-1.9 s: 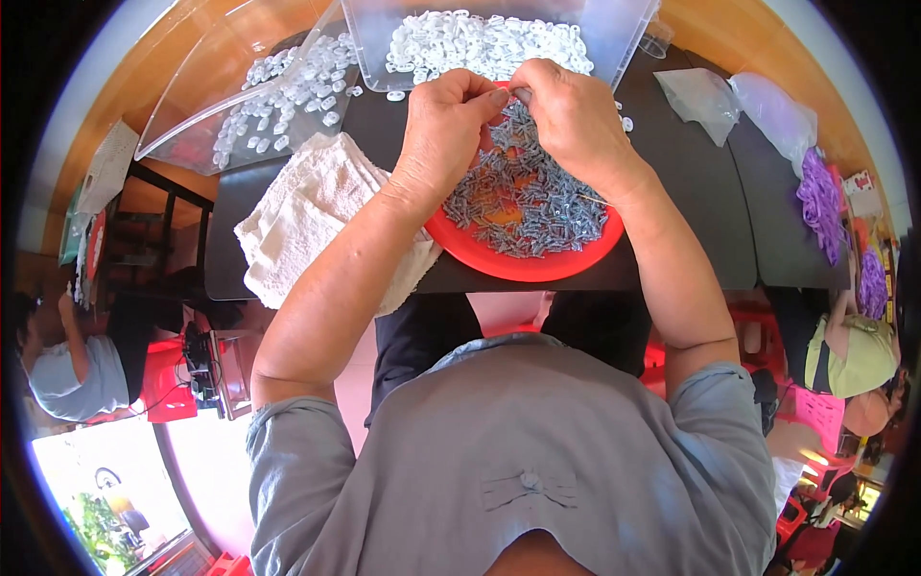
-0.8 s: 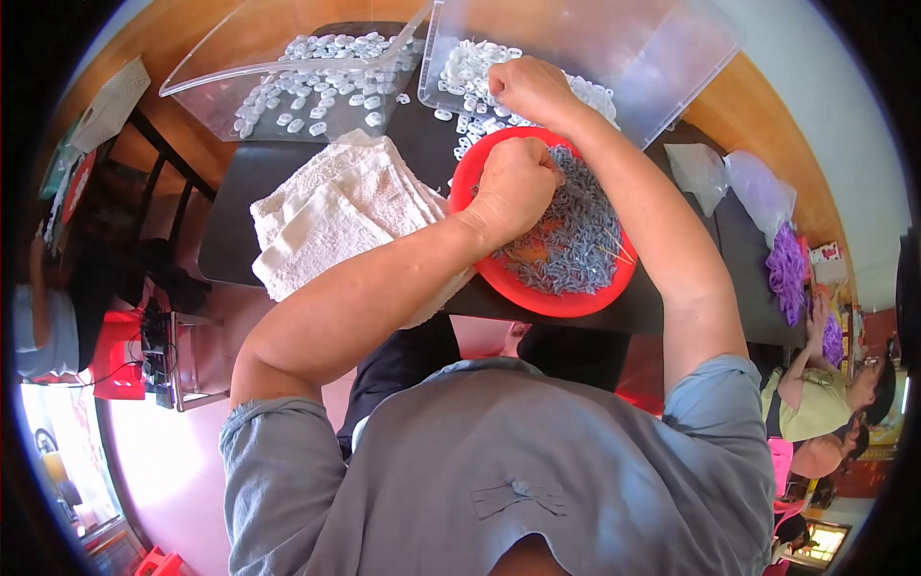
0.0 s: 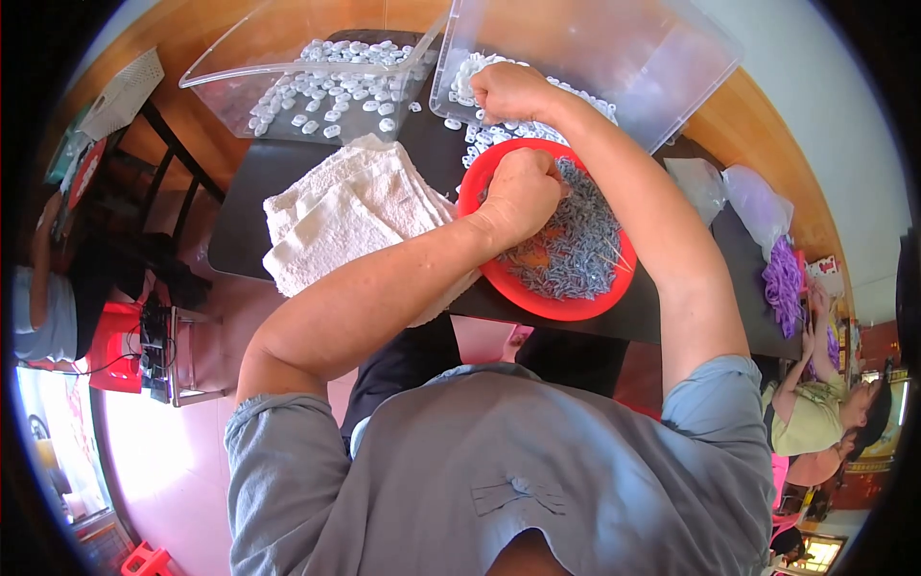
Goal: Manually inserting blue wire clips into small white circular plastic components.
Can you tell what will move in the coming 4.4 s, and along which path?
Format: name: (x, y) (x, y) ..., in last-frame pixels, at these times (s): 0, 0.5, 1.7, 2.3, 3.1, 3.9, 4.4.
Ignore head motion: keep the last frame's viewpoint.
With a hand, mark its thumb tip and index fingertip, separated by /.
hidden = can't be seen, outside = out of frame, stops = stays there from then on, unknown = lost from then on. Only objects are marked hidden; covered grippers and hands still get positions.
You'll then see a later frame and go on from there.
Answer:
small white plastic component: hidden hidden (572, 158) (572, 158) (582, 173) (586, 179) (585, 187)
small white plastic component: hidden (571, 117) (584, 157) (578, 158) (586, 167) (587, 168) (587, 182)
left hand: (559, 189)/(551, 187) (567, 164)/(561, 174) (567, 156)/(562, 165) (570, 158)/(563, 166) (587, 184)/(586, 158) (591, 191)/(592, 159) (588, 203)/(590, 176)
right hand: (492, 114)/(485, 108) (567, 117)/(565, 114) (593, 161)/(583, 151) (587, 164)/(577, 154) (602, 165)/(587, 167) (603, 164)/(587, 170) (601, 176)/(587, 191)

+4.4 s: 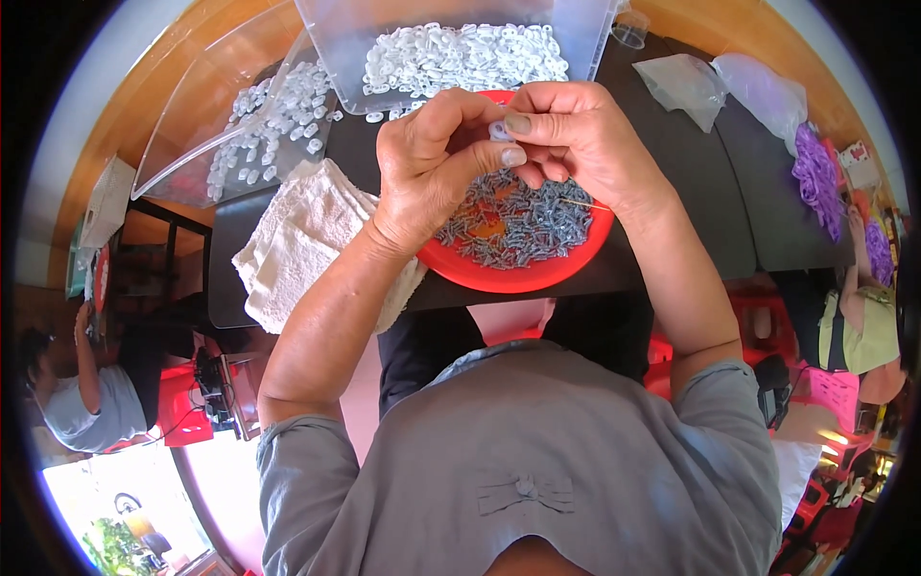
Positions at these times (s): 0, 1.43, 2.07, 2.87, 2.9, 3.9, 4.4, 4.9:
small white plastic component: hidden hidden hidden (409, 93) (426, 93) (496, 86) (489, 77) (485, 77)
small blue wire clip: hidden (501, 156) (501, 134) (498, 107) (500, 100) (498, 82) (492, 77) (492, 73)
left hand: (513, 150)/(500, 120) (398, 123)/(394, 119) (392, 138)/(386, 128) (405, 104)/(407, 98) (414, 101)/(418, 95) (480, 83)/(494, 89) (483, 79)/(485, 78) (475, 76)/(481, 84)
right hand: (510, 115)/(507, 137) (518, 147)/(514, 141) (516, 136)/(509, 132) (511, 112)/(503, 106) (512, 106)/(503, 100) (517, 78)/(509, 68) (500, 76)/(496, 79) (504, 72)/(503, 71)

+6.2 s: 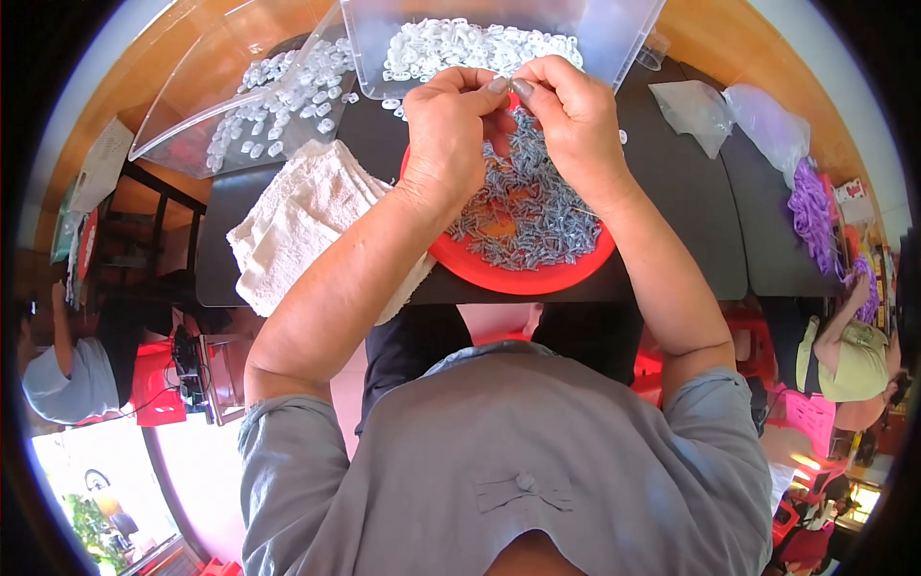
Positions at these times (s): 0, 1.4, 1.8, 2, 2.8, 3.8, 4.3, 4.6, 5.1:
left hand: (502, 80)/(502, 86) (507, 96)/(501, 103) (512, 94)/(507, 103) (512, 96)/(505, 104) (510, 91)/(507, 98) (506, 97)/(504, 106) (505, 102)/(502, 111) (516, 94)/(510, 96) (491, 70)/(484, 68)
right hand: (526, 82)/(522, 79) (539, 99)/(527, 88) (537, 88)/(532, 78) (536, 92)/(531, 84) (541, 84)/(531, 74) (531, 97)/(523, 88) (524, 98)/(514, 92) (538, 79)/(519, 56) (331, 291)/(336, 256)

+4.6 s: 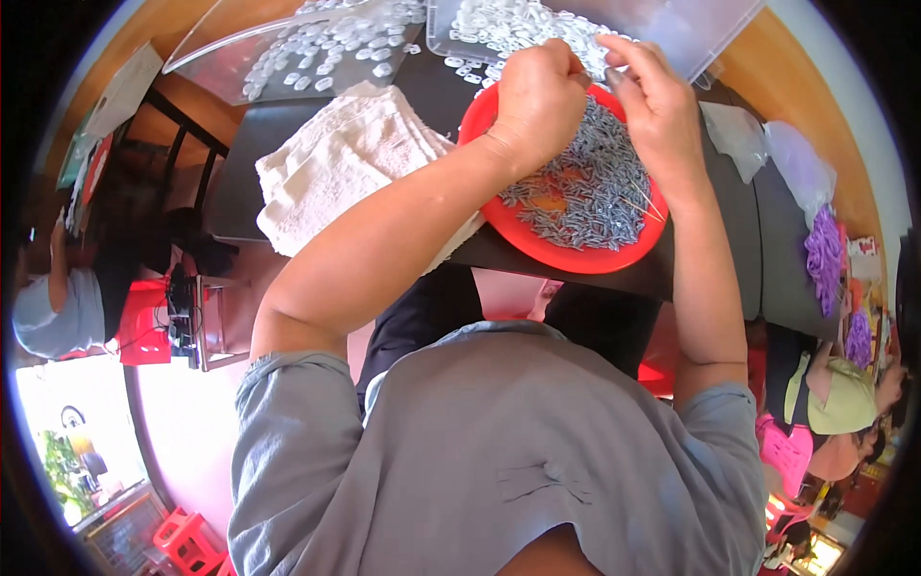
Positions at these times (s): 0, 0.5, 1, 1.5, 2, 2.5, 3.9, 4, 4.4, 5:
small white plastic component: hidden hidden hidden hidden (546, 76) (539, 102) (609, 71) (607, 68) (607, 61) (604, 78)
left hand: (584, 79)/(577, 79) (567, 50)/(559, 47) (538, 45)/(536, 47) (551, 54)/(548, 59) (542, 36)/(550, 39) (539, 34)/(559, 42) (583, 69)/(584, 78) (583, 70)/(585, 79) (602, 71)/(598, 70) (616, 102)/(608, 69)
right hand: (615, 69)/(602, 44) (367, 237)/(379, 200) (630, 53)/(627, 47) (620, 64)/(620, 57) (552, 81)/(548, 72) (555, 105)/(553, 97) (620, 65)/(606, 75) (619, 66)/(604, 75) (624, 64)/(609, 76) (626, 69)/(611, 97)

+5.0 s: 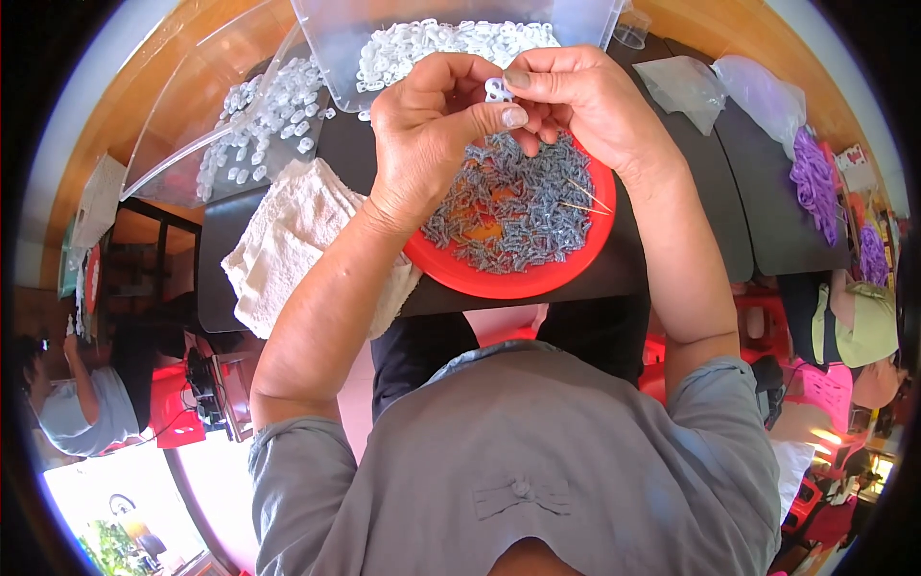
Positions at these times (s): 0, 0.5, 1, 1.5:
small white plastic component: (498, 96) (491, 100) (488, 93) (489, 78)
left hand: (515, 109)/(497, 77) (516, 112)/(496, 82) (518, 102)/(495, 79) (480, 77)/(481, 88)
right hand: (512, 70)/(510, 105) (508, 79)/(507, 111) (505, 75)/(495, 104) (501, 71)/(501, 84)

